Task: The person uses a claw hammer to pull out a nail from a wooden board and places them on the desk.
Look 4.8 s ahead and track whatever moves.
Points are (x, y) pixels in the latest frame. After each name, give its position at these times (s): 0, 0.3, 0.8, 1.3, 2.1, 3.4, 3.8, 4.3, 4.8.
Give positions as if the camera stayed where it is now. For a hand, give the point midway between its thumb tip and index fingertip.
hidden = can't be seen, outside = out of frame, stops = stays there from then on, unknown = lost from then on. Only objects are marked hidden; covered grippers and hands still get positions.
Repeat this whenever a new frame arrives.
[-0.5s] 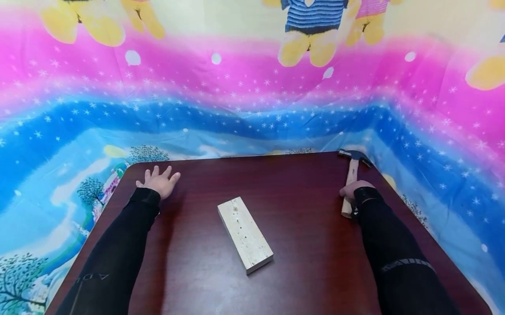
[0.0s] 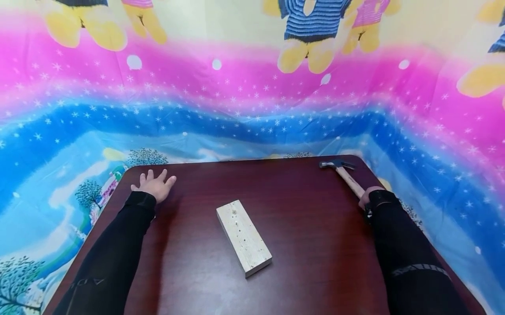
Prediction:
claw hammer with wooden handle: (351, 182) (345, 182) (339, 174) (328, 152) (313, 141) (271, 162) (262, 171) (256, 174) (254, 161)
left hand: (169, 173) (169, 174) (164, 175) (167, 183) (171, 182) (205, 154) (211, 159) (207, 173) (198, 166)
right hand: (348, 182) (335, 170) (358, 185) (346, 164) (334, 153) (295, 165) (287, 172) (279, 171) (312, 145)

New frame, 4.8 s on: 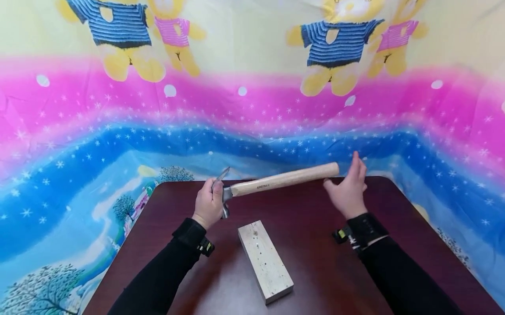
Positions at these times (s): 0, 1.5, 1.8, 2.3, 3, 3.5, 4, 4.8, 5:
claw hammer with wooden handle: (275, 182) (308, 189) (305, 199) (301, 202) (271, 217) (260, 212) (261, 206) stops
left hand: (221, 185) (252, 209) (244, 223) (250, 239) (250, 242) (250, 243) (250, 243) (245, 247) (245, 246)
right hand: (335, 166) (329, 171) (320, 174) (293, 177) (252, 195) (241, 184) (246, 176) stops

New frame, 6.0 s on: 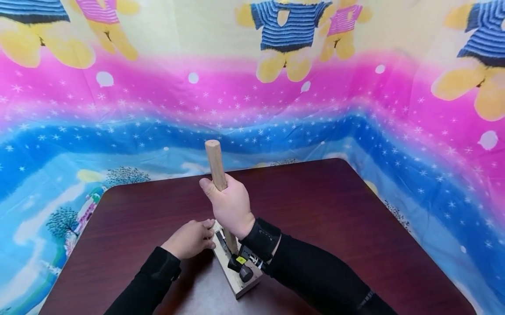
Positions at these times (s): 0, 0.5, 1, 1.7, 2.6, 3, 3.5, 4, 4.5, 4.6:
claw hammer with wooden handle: (226, 214) (236, 220) (251, 216) (259, 217) (277, 238) (275, 236) (301, 214) (316, 206) (311, 206) (309, 206)
small metal nail: hidden hidden (226, 235) (225, 235) (224, 240) (220, 245) (233, 222) (234, 212) stops
left hand: (209, 245) (210, 244) (211, 245) (211, 246) (212, 246) (210, 246) (210, 246) (212, 239) (212, 198) (211, 196)
right hand: (207, 186) (220, 195) (241, 197) (254, 200) (282, 224) (280, 221) (319, 192) (338, 182) (331, 183) (329, 184)

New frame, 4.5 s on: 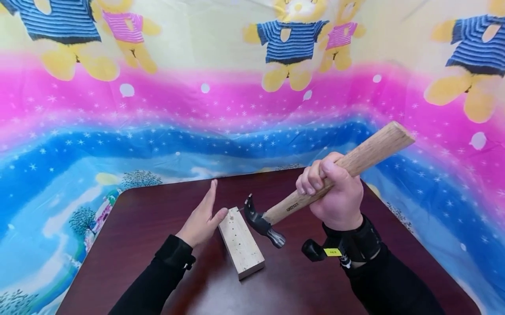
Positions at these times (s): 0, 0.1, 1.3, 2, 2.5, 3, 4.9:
claw hammer with wooden handle: (309, 192) (308, 193) (303, 196) (293, 201) (293, 202) (300, 200) (308, 203)
small metal nail: (241, 208) (240, 209) (243, 216) (243, 215) (223, 212) (178, 225) hidden
left hand: (221, 196) (220, 192) (248, 221) (244, 214) (223, 216) (181, 228) unknown
right hand: (326, 172) (324, 173) (316, 176) (289, 185) (288, 181) (295, 179) (304, 180)

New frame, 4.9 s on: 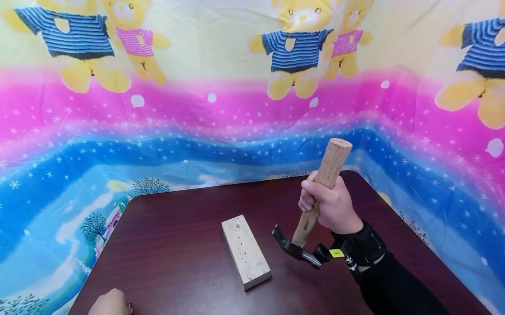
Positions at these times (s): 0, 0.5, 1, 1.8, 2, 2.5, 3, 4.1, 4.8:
claw hammer with wooden handle: (312, 212) (312, 212) (310, 211) (289, 216) (286, 216) (277, 217) (272, 218) (229, 228) (199, 244)
right hand: (308, 188) (306, 189) (303, 188) (278, 197) (273, 199) (264, 203) (258, 203) (299, 146) (305, 164)

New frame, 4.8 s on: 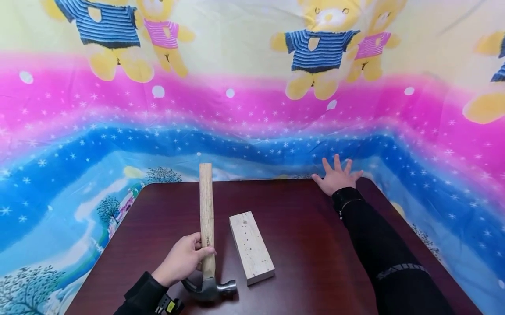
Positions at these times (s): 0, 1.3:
claw hammer with wooden handle: (208, 236) (200, 267)
left hand: (213, 248) (202, 286)
right hand: (319, 166) (323, 177)

